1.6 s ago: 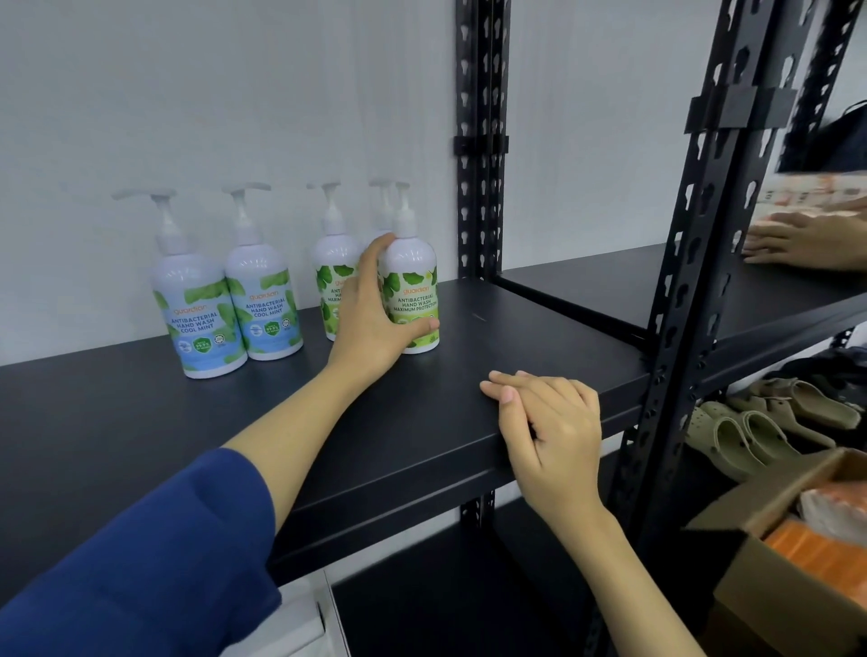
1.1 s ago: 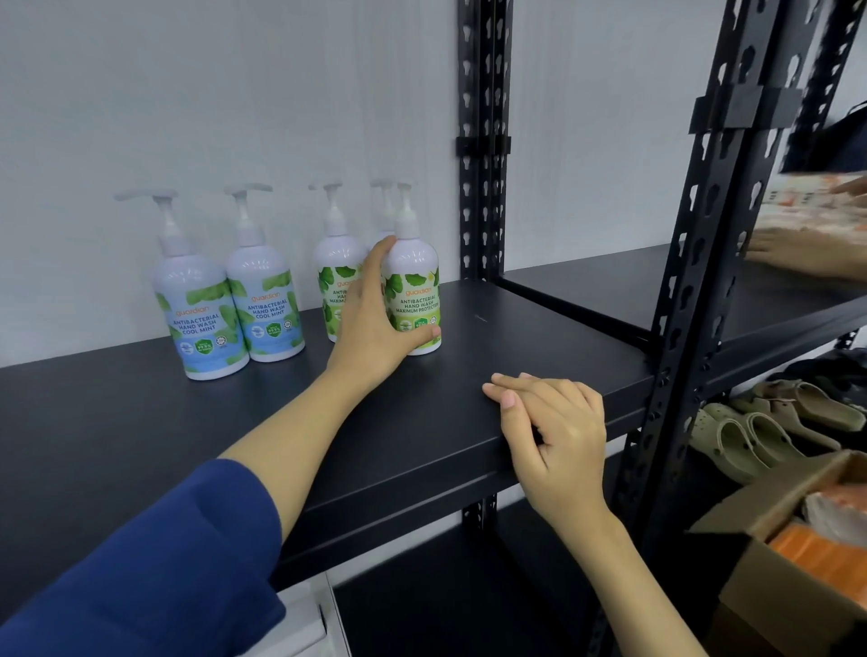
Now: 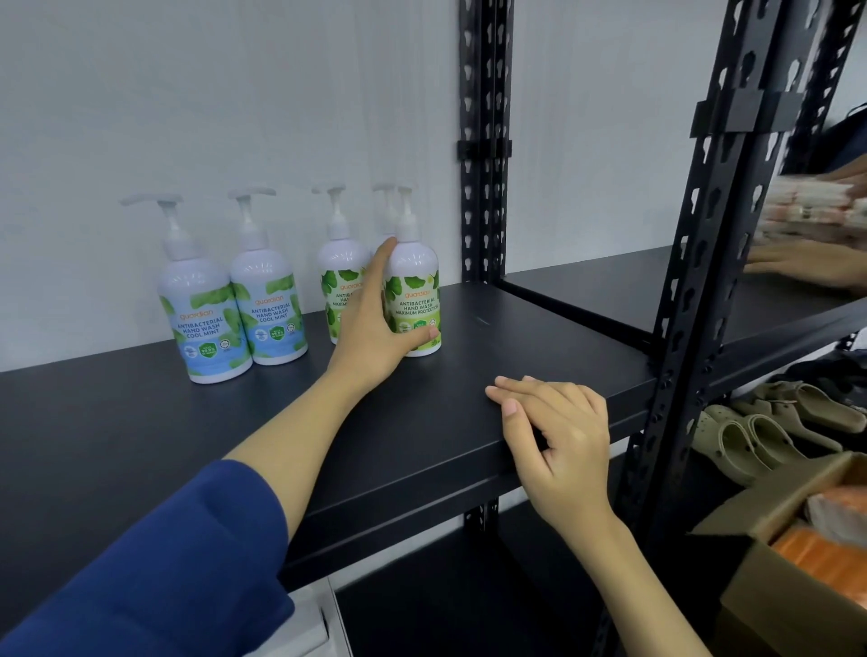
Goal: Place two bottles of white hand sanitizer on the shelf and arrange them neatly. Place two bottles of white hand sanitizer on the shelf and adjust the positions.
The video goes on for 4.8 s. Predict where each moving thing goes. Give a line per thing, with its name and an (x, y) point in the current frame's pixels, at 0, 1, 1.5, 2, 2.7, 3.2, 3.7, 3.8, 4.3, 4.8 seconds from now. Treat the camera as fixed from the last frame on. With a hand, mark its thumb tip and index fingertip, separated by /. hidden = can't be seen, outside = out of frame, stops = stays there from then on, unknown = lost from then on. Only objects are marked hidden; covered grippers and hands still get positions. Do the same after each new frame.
white pump bottle with blue label: hidden hidden outside outside outside outside outside outside (764, 636) (261, 405)
white pump bottle with green label: hidden hidden outside outside outside outside outside outside outside (527, 360)
left hand: (436, 331)/(395, 237) (503, 417)/(493, 379) outside outside outside outside outside outside (833, 655)/(754, 481) (335, 368)/(209, 250)
right hand: (516, 393)/(490, 392) (550, 502)/(542, 466) outside outside outside outside outside outside outside (501, 331)/(583, 252)

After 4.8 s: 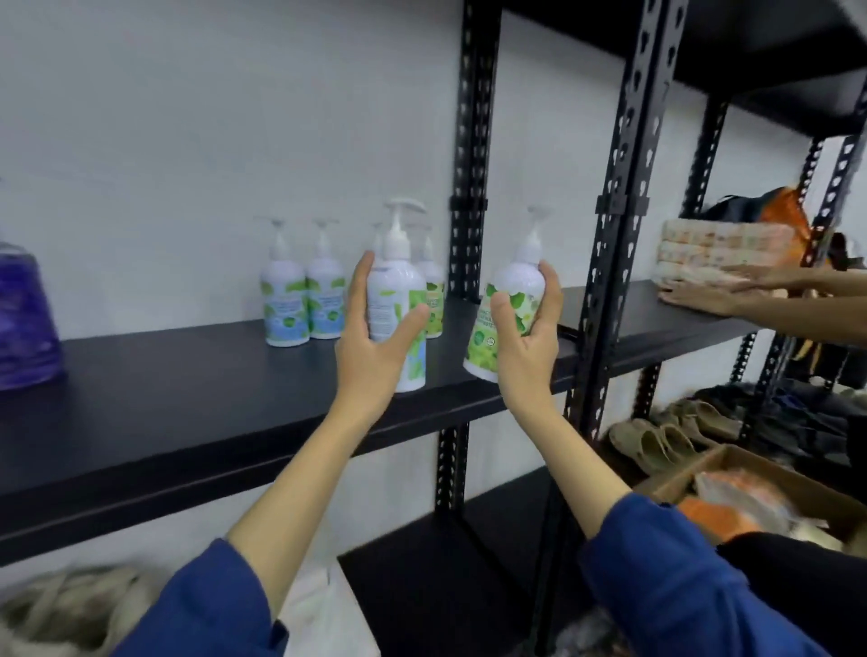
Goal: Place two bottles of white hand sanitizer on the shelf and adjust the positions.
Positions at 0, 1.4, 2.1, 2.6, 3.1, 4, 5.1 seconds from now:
white pump bottle with blue label: (397, 316) (306, 293) (306, 294) (304, 295) (307, 296) (304, 296) (336, 302)
white pump bottle with green label: (508, 313) (376, 299) (378, 297) (378, 297) (379, 295) (384, 295) (386, 296)
left hand: (428, 303)/(375, 247) (328, 285)/(277, 236) (329, 286)/(280, 237) (330, 285)/(280, 237) (333, 286)/(283, 239) (331, 287)/(282, 238) (363, 296)/(322, 265)
right hand: (497, 297)/(535, 263) (358, 306)/(391, 263) (366, 316)/(390, 260) (374, 325)/(387, 263) (355, 315)/(390, 259) (370, 310)/(397, 264) (415, 367)/(404, 371)

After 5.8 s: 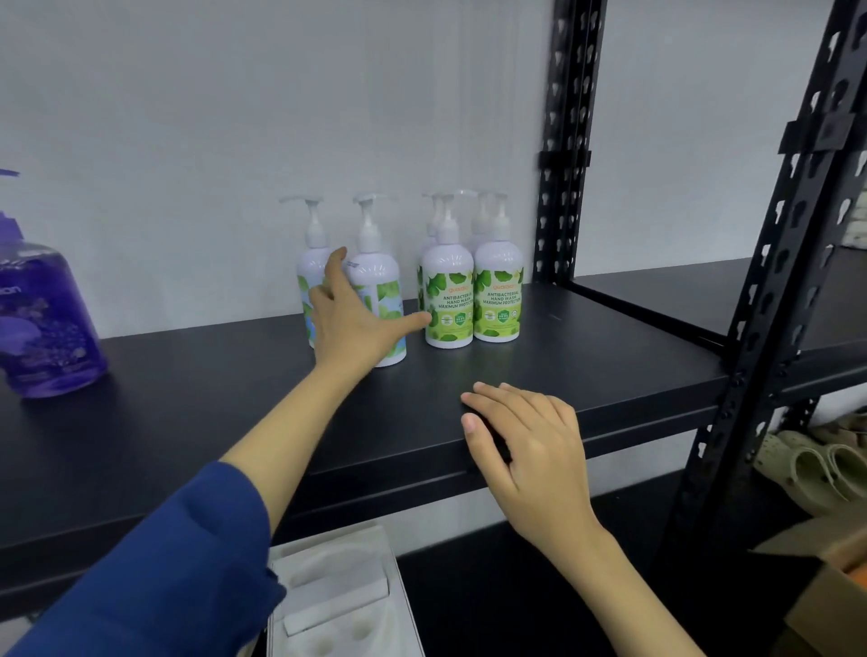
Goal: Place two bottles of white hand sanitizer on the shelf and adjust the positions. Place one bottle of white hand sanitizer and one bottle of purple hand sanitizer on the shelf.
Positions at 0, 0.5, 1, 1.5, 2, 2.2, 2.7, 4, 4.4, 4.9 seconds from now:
left hand: (423, 312)/(346, 247) (415, 316)/(363, 260) (410, 328)/(360, 269) (417, 327)/(363, 267) (406, 323)/(358, 268) (403, 323)/(358, 267) (408, 322)/(360, 266) (384, 344)/(348, 330) (519, 393)/(505, 379) outside
right hand: (477, 406)/(467, 395) (477, 405)/(467, 394) (477, 406)/(467, 395) (476, 409)/(468, 397) (475, 407)/(467, 395) (477, 407)/(467, 395) (478, 405)/(468, 392) (466, 411)/(461, 396) (597, 550)/(597, 522) outside

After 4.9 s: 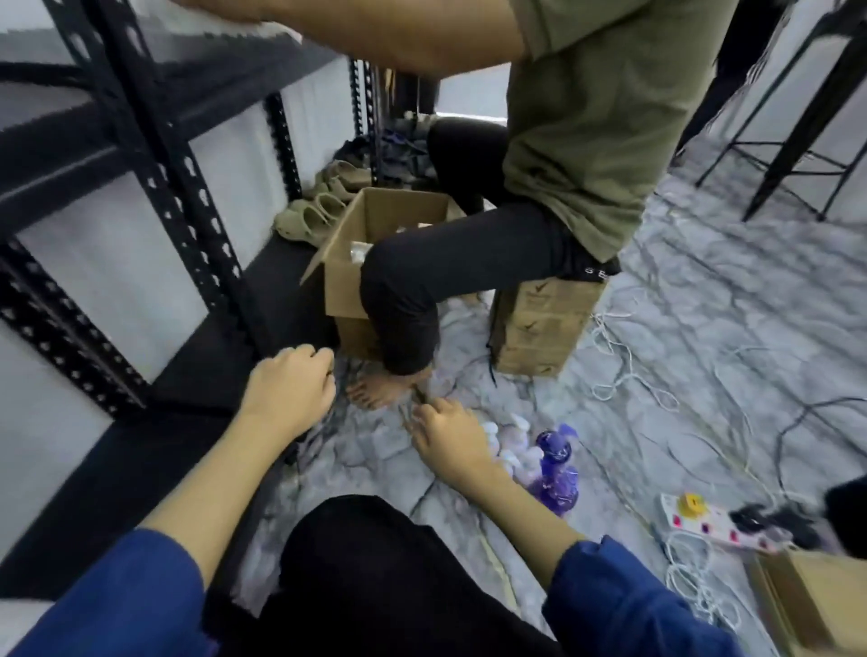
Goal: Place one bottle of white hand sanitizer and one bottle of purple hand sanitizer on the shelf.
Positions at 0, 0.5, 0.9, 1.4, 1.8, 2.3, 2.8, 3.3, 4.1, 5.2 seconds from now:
white pump bottle with blue label: hidden (501, 475) (501, 475) (498, 488) (502, 480) (530, 439) (543, 319) (315, 118) hidden hidden
purple pump bottle: (557, 488) (557, 488) (557, 488) (558, 491) (562, 488) (598, 457) (632, 333) (487, 119) hidden hidden
left hand: (332, 371)/(323, 367) (444, 474)/(446, 460) (496, 492)/(504, 458) (501, 511)/(500, 472) (509, 502)/(513, 468) (539, 458)/(539, 426) (578, 326)/(546, 271) (376, 92)/outside unknown
right hand: (421, 430)/(429, 437) (536, 518)/(546, 513) (530, 506)/(561, 501) (529, 495)/(570, 493) (535, 492)/(561, 497) (576, 456)/(616, 455) (611, 324)/(687, 301) (440, 99)/(561, 1) unknown

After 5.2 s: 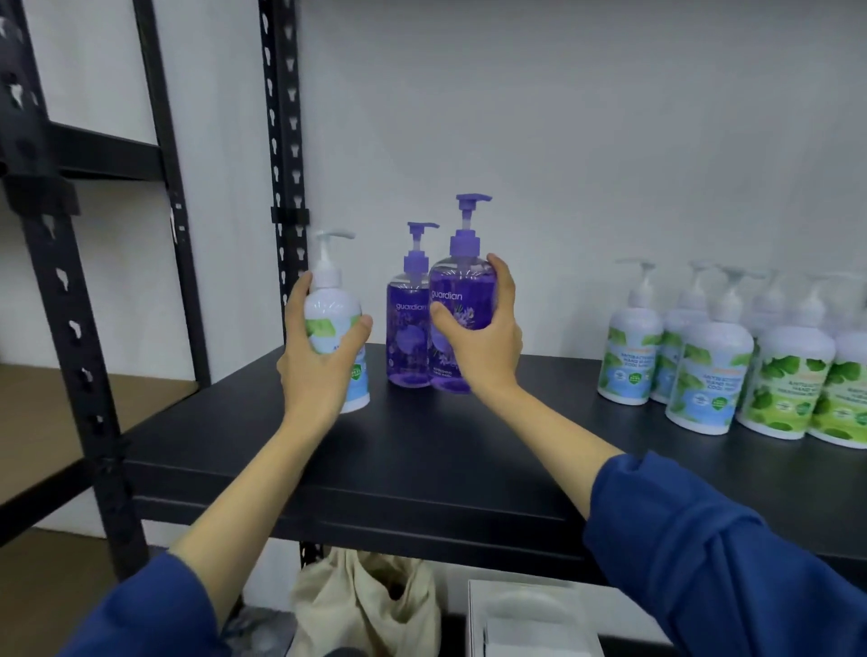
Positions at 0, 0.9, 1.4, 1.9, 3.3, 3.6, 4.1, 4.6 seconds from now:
white pump bottle with blue label: (335, 340) (348, 345) (353, 348) (353, 348) (354, 346) (407, 331) (611, 351) (648, 374)
left hand: (367, 319)/(314, 271) (381, 328)/(332, 276) (386, 330)/(339, 276) (386, 331)/(340, 277) (386, 328)/(339, 276) (439, 311)/(388, 263) (652, 327)/(587, 278) (697, 365)/(636, 310)
right hand: (430, 304)/(484, 256) (437, 355)/(486, 280) (455, 350)/(492, 281) (450, 348)/(486, 281) (447, 370)/(493, 282) (505, 397)/(507, 371) (759, 504)/(720, 470) (784, 512)/(749, 502)

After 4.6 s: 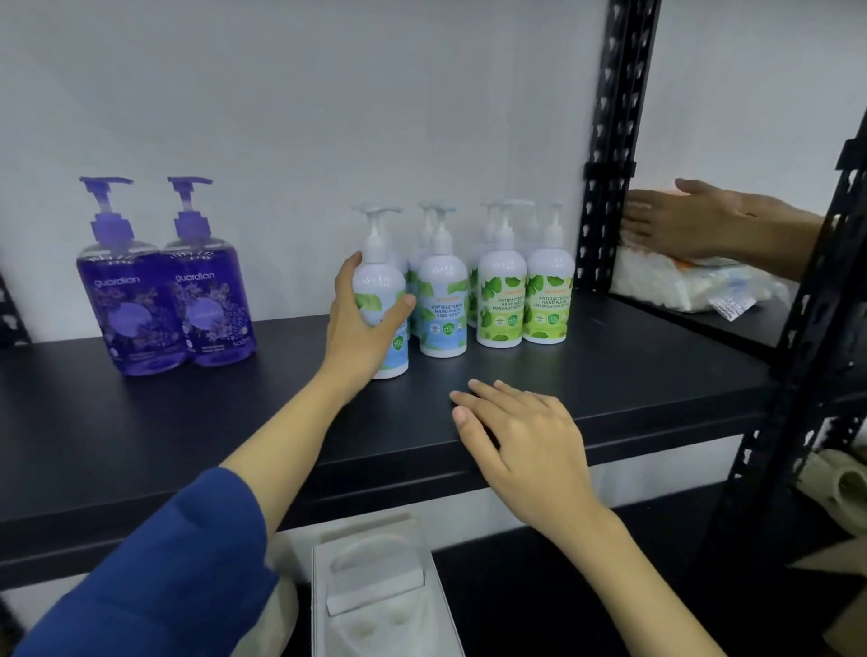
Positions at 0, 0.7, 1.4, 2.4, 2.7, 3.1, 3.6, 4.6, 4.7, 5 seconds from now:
white pump bottle with blue label: (381, 312) (387, 312) (387, 306) (386, 305) (386, 305) (387, 305) (388, 305) (391, 378) (391, 378) hidden
left hand: (415, 295)/(365, 252) (418, 337)/(366, 268) (410, 344)/(365, 272) (412, 341)/(369, 273) (411, 339)/(369, 268) (416, 337)/(372, 268) (418, 337)/(374, 268) (657, 539)/(645, 509) (710, 613)/(693, 583) outside
right hand: (464, 407)/(457, 406) (461, 416)/(463, 404) (461, 414)/(459, 404) (461, 415)/(458, 402) (461, 414)/(458, 401) (461, 413)/(458, 402) (462, 415)/(457, 402) (696, 640)/(695, 613) outside outside

